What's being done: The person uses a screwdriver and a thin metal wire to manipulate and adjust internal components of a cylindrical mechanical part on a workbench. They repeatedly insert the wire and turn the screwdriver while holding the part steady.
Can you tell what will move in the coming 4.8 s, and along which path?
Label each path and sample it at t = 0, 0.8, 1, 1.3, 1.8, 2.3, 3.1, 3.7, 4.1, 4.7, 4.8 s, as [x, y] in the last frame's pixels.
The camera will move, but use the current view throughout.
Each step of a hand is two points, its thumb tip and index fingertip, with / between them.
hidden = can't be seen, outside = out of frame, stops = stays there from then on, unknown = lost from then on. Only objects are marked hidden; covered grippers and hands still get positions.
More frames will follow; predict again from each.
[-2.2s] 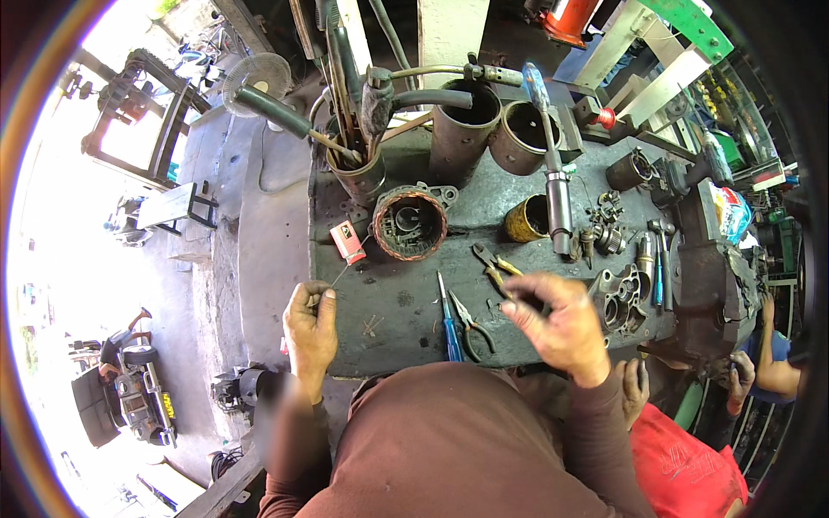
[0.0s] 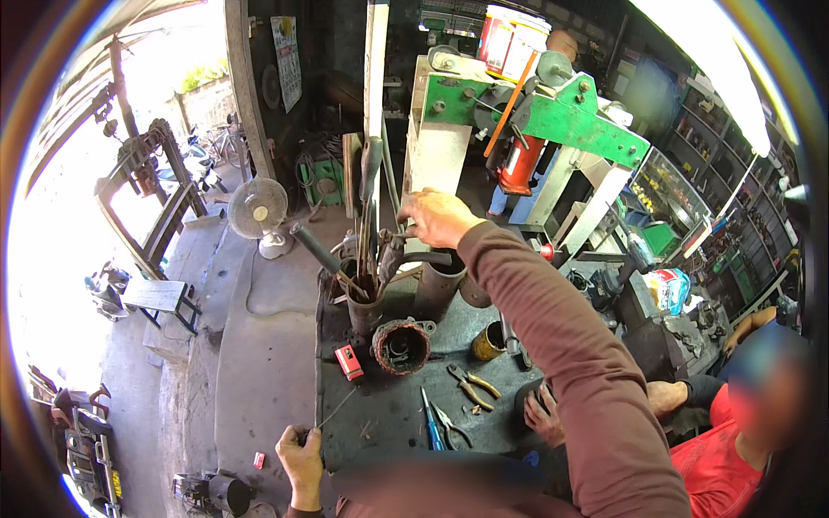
thin solder wire: [335, 409] [334, 389] [335, 390] [335, 390] [337, 391] [339, 390] [342, 384] [383, 374] [387, 366] hidden hidden
large soldering iron with black handle: [513, 342] [513, 342] [513, 342] [513, 342] [513, 342] [513, 342] [512, 279] [468, 343] [449, 327] [442, 320] [442, 319]
left hand: [315, 429]/[313, 434] [318, 403]/[317, 407] [318, 405]/[317, 408] [319, 404]/[318, 407] [320, 407]/[319, 410] [325, 404]/[324, 408] [335, 396]/[335, 401] [378, 385]/[376, 376] [389, 373]/[384, 367] [391, 365]/[385, 359] [391, 365]/[383, 357]
right hand: [410, 233]/[404, 218] [397, 232]/[385, 223] [394, 233]/[385, 223] [389, 235]/[385, 222] [389, 235]/[384, 222] [539, 239]/[544, 243] [505, 312]/[513, 315] [508, 361]/[521, 341] [483, 335]/[493, 312] [472, 322]/[477, 299] [472, 322]/[476, 299]

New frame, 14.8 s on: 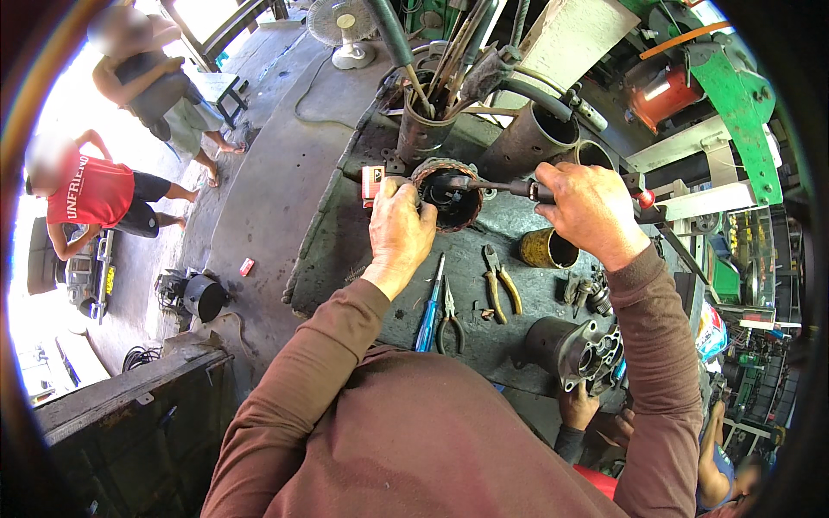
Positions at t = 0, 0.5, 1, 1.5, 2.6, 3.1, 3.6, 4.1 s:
thin solder wire: hidden [397, 221] [326, 232] [329, 194] hidden hidden hidden [378, 295]
large soldering iron with black handle: [512, 188] [527, 207] [573, 235] [617, 208] [600, 197] stops
left hand: [423, 205]/[415, 203] [386, 238]/[375, 240] [310, 251]/[315, 252] [313, 211]/[319, 213] [415, 267]/[417, 256] [395, 300]/[392, 264] [373, 300]/[375, 298] [359, 291]/[370, 291]
right hand: [542, 209]/[550, 185] [580, 244]/[596, 219] [600, 315]/[625, 296] [604, 249]/[596, 255] [451, 313]/[442, 299] [438, 286]/[414, 308] [389, 291]/[381, 300] [403, 300]/[389, 317]

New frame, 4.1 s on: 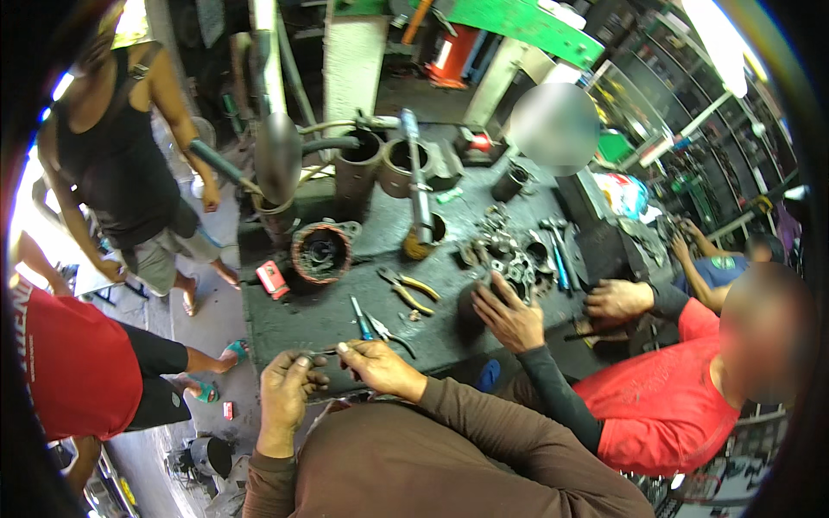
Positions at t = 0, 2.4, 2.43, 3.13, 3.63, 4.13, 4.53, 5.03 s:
thin solder wire: [319, 354] [315, 330] [316, 331] [281, 307] hidden hidden hidden hidden
left hand: [303, 358]/[312, 354] [301, 333]/[301, 326] [306, 335]/[306, 330] [275, 329]/[277, 346] [296, 277]/[282, 273] [301, 255]/[291, 268] [298, 249]/[290, 267] [292, 256]/[289, 272]
right hand: [337, 345]/[340, 365] [335, 318]/[330, 328] [335, 317]/[329, 329] [376, 322]/[372, 319] [352, 263]/[362, 246] [340, 260]/[346, 247] [334, 253]/[345, 248] [339, 261]/[356, 251]

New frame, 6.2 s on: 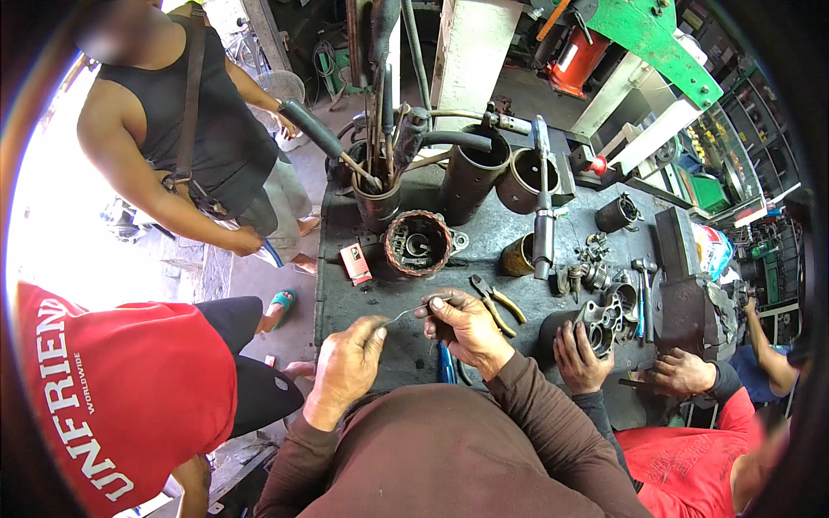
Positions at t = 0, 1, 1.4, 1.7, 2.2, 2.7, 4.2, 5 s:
thin solder wire: [400, 315] [339, 292] [335, 307] [348, 304] [323, 304] [332, 295] [370, 265] [389, 268]
large soldering iron with black handle: [544, 197] [544, 197] [544, 197] [544, 197] [544, 197] [544, 197] [503, 255] [466, 222]
left hand: [383, 332]/[385, 324] [315, 319]/[317, 317] [316, 321]/[325, 327] [322, 322]/[328, 329] [322, 325]/[332, 337] [323, 309]/[325, 311] [351, 287]/[348, 279] [392, 277]/[386, 272]
right hand: [433, 300]/[424, 301] [473, 136]/[474, 117] [447, 112]/[435, 95] [437, 121]/[420, 103] [437, 101]/[436, 92] [577, 183]/[590, 170] [552, 288]/[570, 264] [519, 225]/[517, 205]

